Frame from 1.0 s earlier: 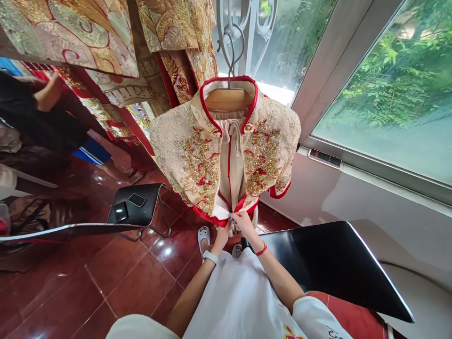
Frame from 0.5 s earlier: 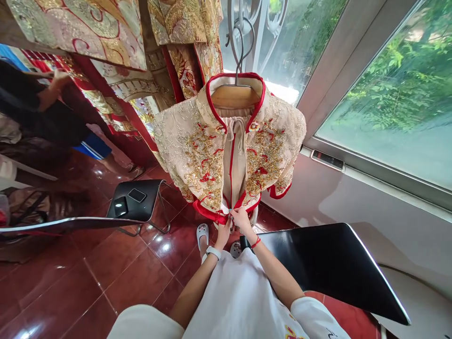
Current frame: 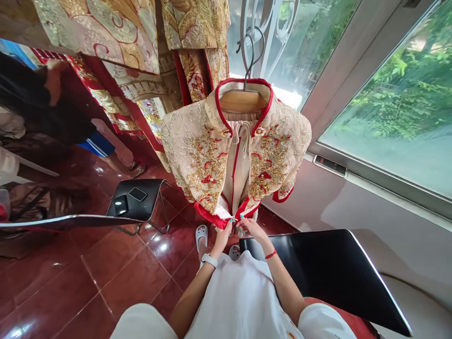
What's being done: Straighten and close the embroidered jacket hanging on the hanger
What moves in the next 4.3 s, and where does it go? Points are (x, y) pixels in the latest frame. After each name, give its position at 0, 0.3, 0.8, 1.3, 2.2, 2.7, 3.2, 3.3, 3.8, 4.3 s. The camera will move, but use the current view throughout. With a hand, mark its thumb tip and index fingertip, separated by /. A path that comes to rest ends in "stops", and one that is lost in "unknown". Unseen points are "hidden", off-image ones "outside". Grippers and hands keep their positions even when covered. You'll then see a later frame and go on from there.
left hand: (233, 218)/(227, 230) (232, 220)/(225, 232) (231, 224)/(229, 227) (231, 221)/(231, 224) (234, 217)/(231, 227) (235, 215)/(230, 224) (236, 211)/(231, 218) stops

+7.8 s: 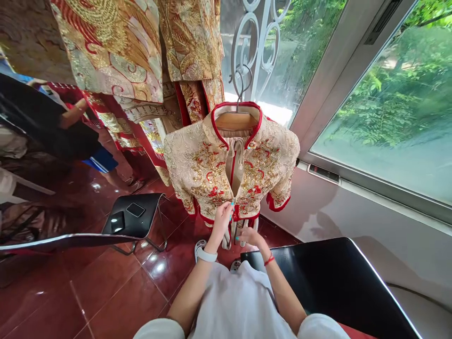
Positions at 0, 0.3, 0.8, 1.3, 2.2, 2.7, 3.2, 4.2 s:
left hand: (235, 203)/(230, 210) (236, 201)/(231, 210) (233, 190)/(230, 199) (233, 160)/(229, 170) (167, 145)/(170, 144) (160, 143)/(162, 155) (199, 216)/(199, 217) (223, 204)/(226, 195)
right hand: (235, 231)/(241, 229) (236, 201)/(238, 203) (236, 202)/(238, 204) (233, 190)/(234, 193) (296, 144)/(292, 143) (298, 136)/(295, 138) (259, 204)/(259, 208) (238, 203)/(233, 192)

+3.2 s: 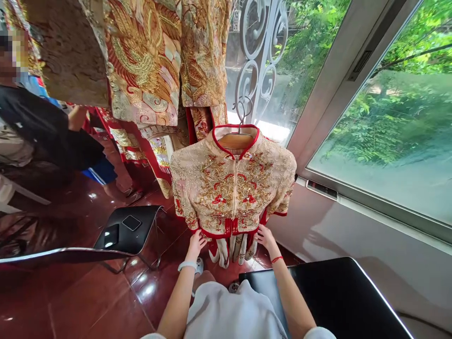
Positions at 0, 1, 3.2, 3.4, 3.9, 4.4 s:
left hand: (199, 231)/(199, 232) (224, 219)/(228, 210) (201, 236)/(197, 235) (218, 230)/(217, 221) (225, 209)/(230, 197) (224, 203)/(231, 190)
right hand: (260, 220)/(260, 224) (239, 218)/(234, 207) (261, 231)/(264, 231) (247, 225)/(246, 216) (234, 215)/(229, 203) (234, 216)/(227, 203)

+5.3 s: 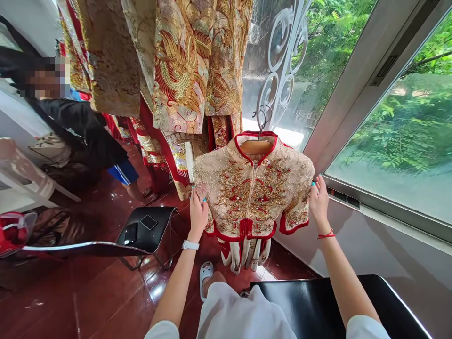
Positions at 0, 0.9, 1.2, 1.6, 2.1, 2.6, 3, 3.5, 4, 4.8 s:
left hand: (204, 200)/(196, 188) (200, 201)/(199, 189) (199, 200)/(199, 189) (197, 198)/(196, 188) (200, 198)/(197, 189) (200, 198)/(197, 189) (200, 199)/(198, 190) (221, 205)/(205, 199) (215, 232)/(217, 234) unknown
right hand: (313, 184)/(318, 174) (310, 187)/(307, 182) (313, 186)/(309, 184) (313, 189)/(310, 187) (312, 190)/(309, 185) (313, 191)/(310, 186) (314, 192)/(310, 186) (271, 210)/(292, 201) (272, 236)/(269, 240) (269, 240)/(273, 243)

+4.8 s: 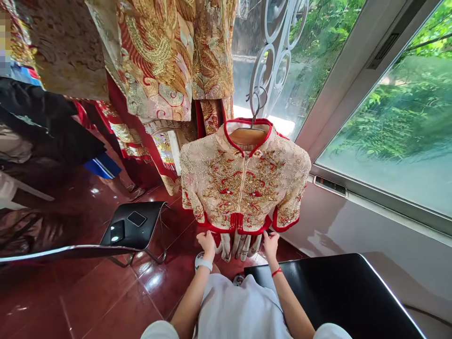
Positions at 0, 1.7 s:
right hand: (263, 231)/(266, 233) (308, 164)/(303, 157)

